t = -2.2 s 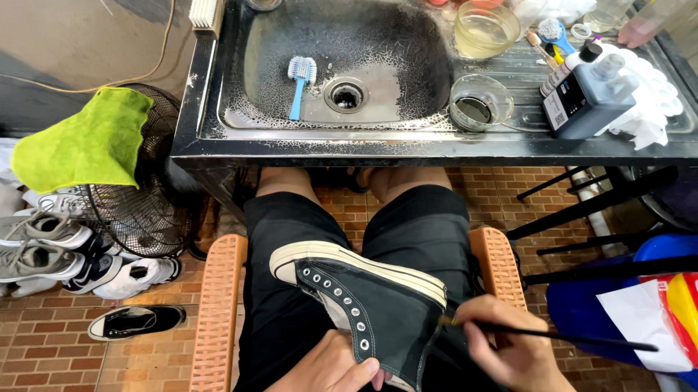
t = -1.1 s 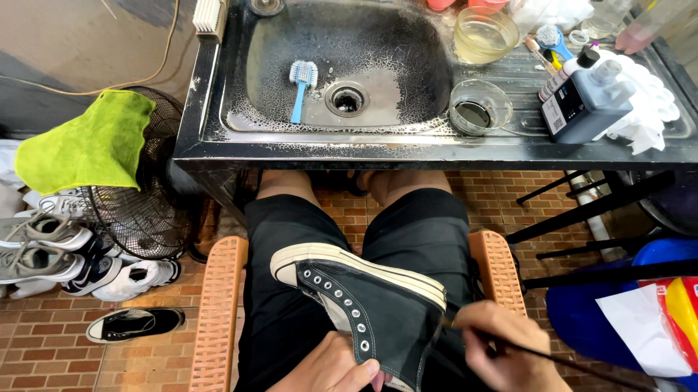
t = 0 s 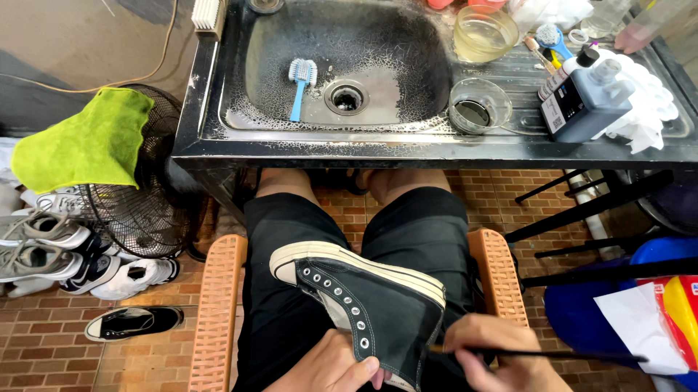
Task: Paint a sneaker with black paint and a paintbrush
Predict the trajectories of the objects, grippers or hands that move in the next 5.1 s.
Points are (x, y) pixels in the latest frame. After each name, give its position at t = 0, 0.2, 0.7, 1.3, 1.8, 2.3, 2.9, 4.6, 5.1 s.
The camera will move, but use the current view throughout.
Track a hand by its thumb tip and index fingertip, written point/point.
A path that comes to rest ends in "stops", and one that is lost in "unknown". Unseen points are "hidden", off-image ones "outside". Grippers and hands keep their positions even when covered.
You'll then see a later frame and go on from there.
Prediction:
black high-top sneaker: (370, 305) (370, 305) (370, 305) (370, 305) (369, 304) (364, 304) (308, 340) hidden hidden
long black paintbrush: (537, 354) (544, 348) (542, 332) (545, 341) (537, 325) (585, 318) (509, 313) (541, 67) (531, 69)
left hand: (375, 361)/(376, 387) (375, 362)/(375, 388) (377, 364)/(374, 390) (376, 364)/(373, 390) (376, 364)/(373, 389) (345, 342)/(348, 368) (266, 314)/(237, 341) unknown
right hand: (459, 340)/(445, 338) (459, 332)/(451, 330) (466, 321)/(454, 317) (462, 325)/(452, 321) (463, 316)/(452, 314) (517, 293)/(507, 289) (478, 287)/(475, 290) (497, 90)/(497, 93) (494, 94)/(498, 91)

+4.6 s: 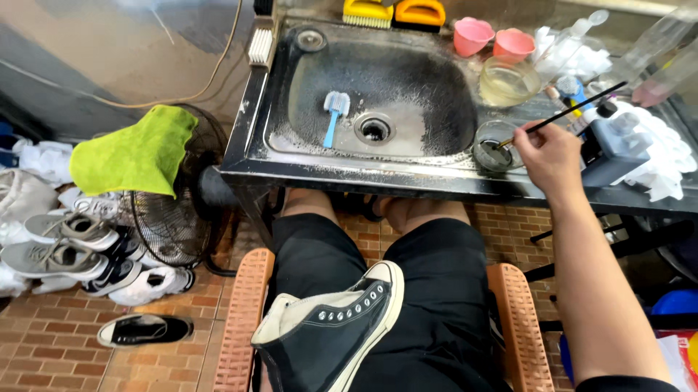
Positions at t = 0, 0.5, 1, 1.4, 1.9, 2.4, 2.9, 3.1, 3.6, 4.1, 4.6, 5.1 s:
black high-top sneaker: hidden hidden (365, 317) (416, 334) (405, 338) stops
long black paintbrush: (561, 115) (551, 116) (582, 126) (562, 344) (500, 358) (500, 355) (466, 371) (470, 361) (462, 362) (470, 355) (472, 349) (483, 346)
right hand: (519, 133)/(519, 136) (515, 136)/(519, 134) (560, 123)/(553, 126) (522, 324)/(511, 311) (458, 352)/(455, 340) (441, 343)/(439, 335) (434, 363)/(434, 355) (441, 347)/(442, 339) (432, 350)/(432, 344) (439, 338)/(439, 338) (439, 329)/(437, 327) (445, 322)/(441, 314)

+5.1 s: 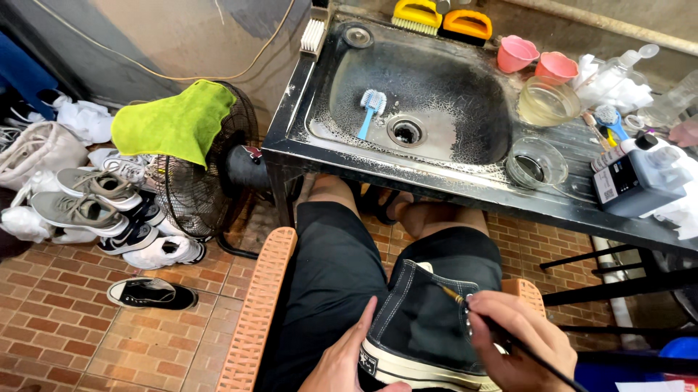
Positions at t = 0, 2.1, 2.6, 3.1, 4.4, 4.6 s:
black high-top sneaker: (426, 329) hidden (445, 335) (437, 331) stops
long black paintbrush: (510, 339) (610, 159) (570, 346) (510, 342) stops
right hand: (473, 312)/(471, 304) (566, 165)/(569, 159) (551, 338)/(541, 318) (487, 335)/(491, 324) (490, 325)/(488, 319) (490, 326)/(489, 318)

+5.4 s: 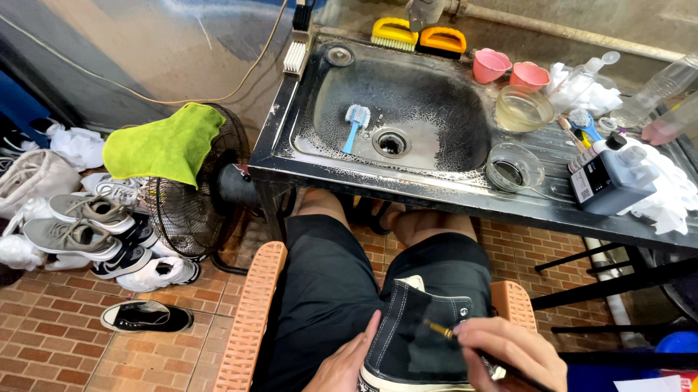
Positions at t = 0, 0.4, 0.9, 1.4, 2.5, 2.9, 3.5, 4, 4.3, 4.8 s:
long black paintbrush: (491, 356) (497, 357) (504, 347) (493, 361) (612, 301) (605, 185) (572, 160) (577, 162) (586, 235) (522, 375)
left hand: (398, 391)/(377, 310) outside/(376, 310) outside/(377, 310) (396, 387)/(377, 310) (388, 378)/(369, 301) (394, 372)/(370, 300) (382, 356)/(362, 297) (379, 349)/(367, 294) (401, 373)/(371, 297) (394, 367)/(366, 294)
right hand: (460, 339)/(458, 339) (461, 339)/(455, 336) (472, 329)/(469, 321) (458, 340)/(453, 345) (561, 270)/(563, 260) (559, 179)/(559, 174) (535, 168)/(537, 164) (544, 166)/(546, 161) (584, 224)/(572, 227) (484, 366)/(475, 355)

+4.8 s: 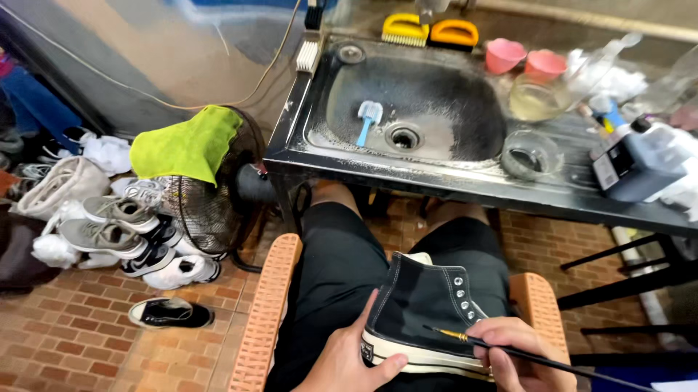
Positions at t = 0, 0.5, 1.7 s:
long black paintbrush: (534, 358) (524, 361) (522, 366)
right hand: (494, 349)/(486, 339) (464, 344)/(458, 332) (460, 353)/(453, 346)

